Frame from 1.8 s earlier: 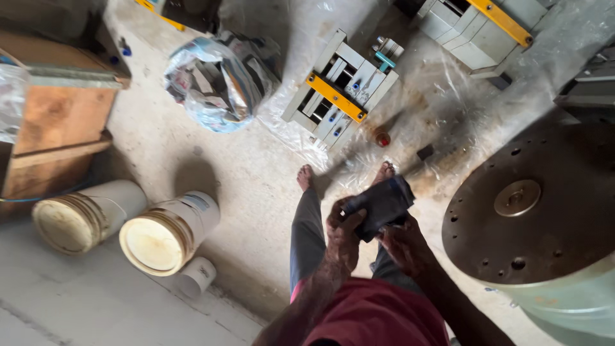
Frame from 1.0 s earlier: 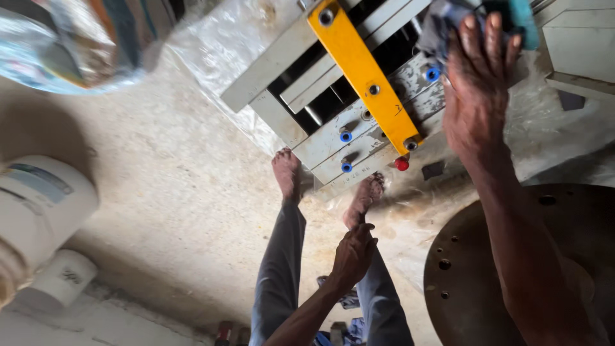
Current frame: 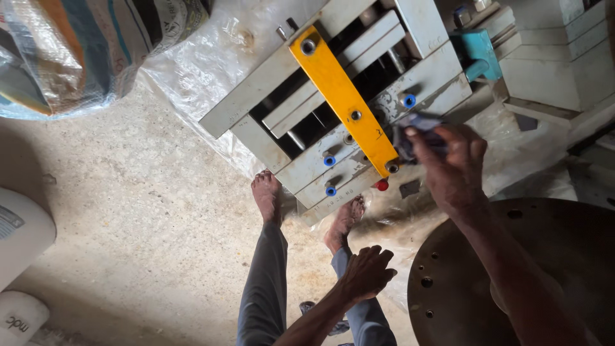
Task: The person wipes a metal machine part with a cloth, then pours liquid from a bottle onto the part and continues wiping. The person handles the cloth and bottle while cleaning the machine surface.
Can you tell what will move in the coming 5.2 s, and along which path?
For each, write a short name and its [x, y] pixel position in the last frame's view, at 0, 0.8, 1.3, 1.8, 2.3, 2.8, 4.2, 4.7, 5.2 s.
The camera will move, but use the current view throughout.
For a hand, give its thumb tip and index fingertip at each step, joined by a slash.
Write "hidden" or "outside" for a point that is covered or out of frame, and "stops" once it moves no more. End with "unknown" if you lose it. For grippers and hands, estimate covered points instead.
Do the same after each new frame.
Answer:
dark blue-grey wiping cloth: [419, 137] [402, 27] outside [490, 52] [503, 50] [482, 65] outside [463, 25] [429, 51]
left hand: [394, 276]/[388, 263] [394, 269]/[387, 256] [390, 266]/[381, 255] [386, 267]/[378, 256] [389, 271]/[382, 259] [392, 274]/[385, 260] [398, 271]/[389, 258] [384, 281]/[376, 268] [362, 272]/[360, 262]
right hand: [417, 147]/[410, 134] [413, 43]/[405, 21] [385, 2]/outside [506, 34]/[506, 23] [517, 45]/[514, 30] [475, 84]/[470, 73] [470, 2]/[468, 1] unknown

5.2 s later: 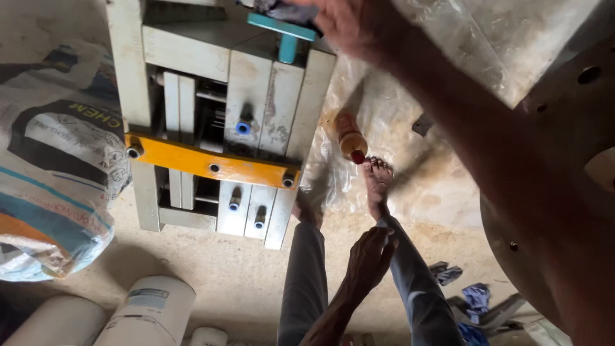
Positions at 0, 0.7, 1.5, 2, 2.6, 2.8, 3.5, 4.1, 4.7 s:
dark blue-grey wiping cloth: [286, 10] [320, 24] [357, 40] [333, 31] [325, 36] [310, 10] [262, 62] [254, 47] [274, 34]
left hand: [395, 241]/[391, 230] [394, 255]/[389, 248] [400, 227]/[389, 222] [409, 231]/[402, 227] [411, 231]/[405, 227] [404, 229]/[399, 226] [395, 224]/[389, 212] [410, 229]/[404, 202] [424, 167]/[420, 163]
right hand: [317, 20]/[293, 2] [337, 44]/[321, 35] [355, 39]/[355, 25] [338, 27]/[328, 17] [333, 16]/[326, 15] outside [283, 51]/[269, 57] [264, 46]/[257, 52] [255, 18]/[265, 9]

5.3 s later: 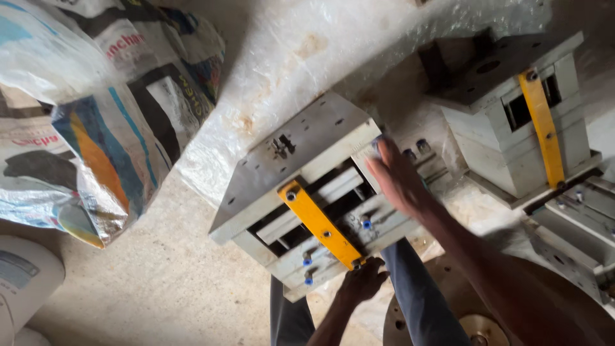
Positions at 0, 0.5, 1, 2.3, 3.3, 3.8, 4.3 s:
dark blue-grey wiping cloth: [378, 146] [373, 153] [414, 244] [384, 178] [429, 199] [350, 153] [342, 145]
left hand: [388, 274]/[382, 264] [374, 276]/[369, 262] [364, 277]/[356, 265] [383, 269]/[377, 257] [362, 283]/[354, 275] [355, 293]/[349, 289] [365, 294]/[353, 294]
right hand: [370, 161]/[375, 151] [347, 186]/[366, 163] [432, 246]/[429, 241] [379, 195]/[383, 172] [442, 207]/[441, 201] [354, 157]/[345, 145] [354, 154]/[344, 141]

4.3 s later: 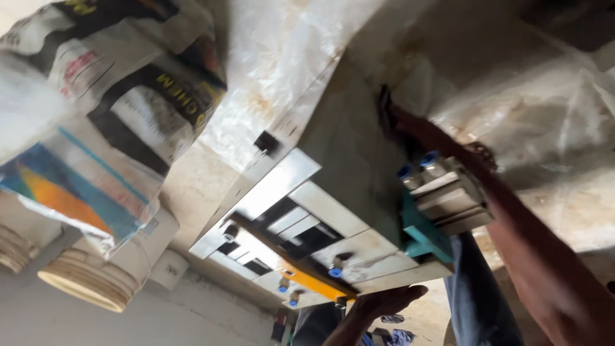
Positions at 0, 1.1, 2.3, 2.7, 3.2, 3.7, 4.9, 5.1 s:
dark blue-grey wiping cloth: [386, 111] [362, 96] hidden [228, 334] [259, 220] [278, 180] [279, 196] [275, 182]
left hand: [421, 291]/[411, 283] [427, 300]/[423, 283] [466, 286]/[464, 270] [528, 244]/[523, 227] [449, 272]/[458, 261] [408, 267]/[418, 252] [373, 275]/[386, 258] [372, 273]/[387, 257]
right hand: [403, 122]/[391, 103] [360, 90]/[350, 79] [383, 238]/[333, 217] [267, 311]/[237, 277] [267, 239]/[268, 219] [287, 197]/[284, 172] [279, 202]/[267, 173] [272, 188]/[279, 172]

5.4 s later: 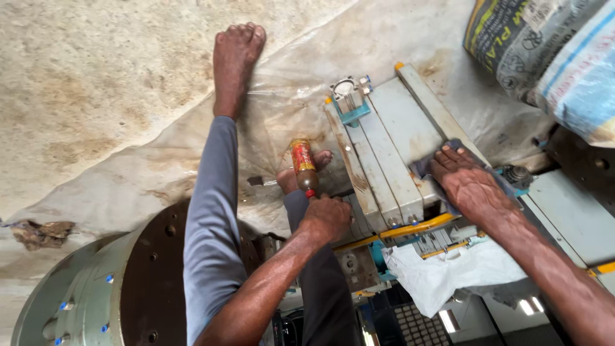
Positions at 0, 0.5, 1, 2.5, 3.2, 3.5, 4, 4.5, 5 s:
dark blue-grey wiping cloth: [442, 168] [396, 98] [418, 147] [396, 82] [409, 95] [450, 135] [355, 180] [384, 147] [373, 128]
left hand: [352, 221]/[341, 212] [338, 219]/[336, 211] [346, 209]/[343, 200] [340, 204]/[332, 196] [332, 183]/[329, 185] [304, 127]/[307, 119] [297, 176]/[300, 161] [282, 173]/[285, 163] [288, 176]/[289, 161]
right hand: [441, 176]/[430, 157] [381, 100]/[384, 77] [407, 148]/[413, 120] [400, 87]/[400, 65] [413, 104]/[408, 80] [455, 137]/[450, 113] [367, 190]/[359, 165] [363, 156]/[354, 129] [352, 141]/[331, 111]

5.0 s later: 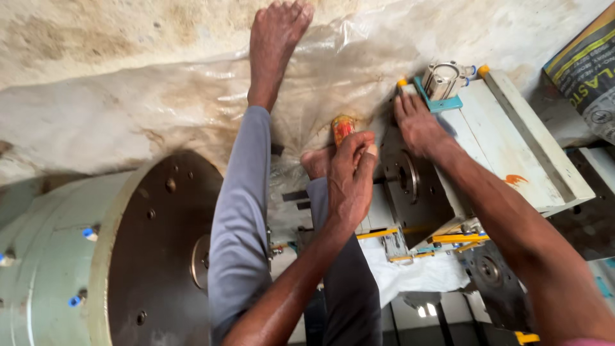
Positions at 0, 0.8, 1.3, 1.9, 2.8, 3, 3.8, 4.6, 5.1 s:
dark blue-grey wiping cloth: [440, 125] [442, 137] [438, 123] [471, 196] [436, 126] [457, 178] [460, 195] [465, 83] [420, 52]
left hand: [371, 152]/[371, 136] [361, 148]/[361, 139] [365, 149]/[363, 135] [424, 230]/[423, 172] [385, 169]/[379, 148] [380, 161]/[375, 144] [382, 164]/[382, 148] [389, 164]/[383, 147] [387, 160]/[381, 143]
right hand: [409, 132]/[398, 94] [409, 145]/[405, 113] [402, 122]/[395, 93] [475, 193]/[486, 178] [438, 138]/[433, 136] [467, 191]/[458, 182] [469, 198]/[456, 186] [466, 94]/[478, 84] [430, 72]/[417, 61]

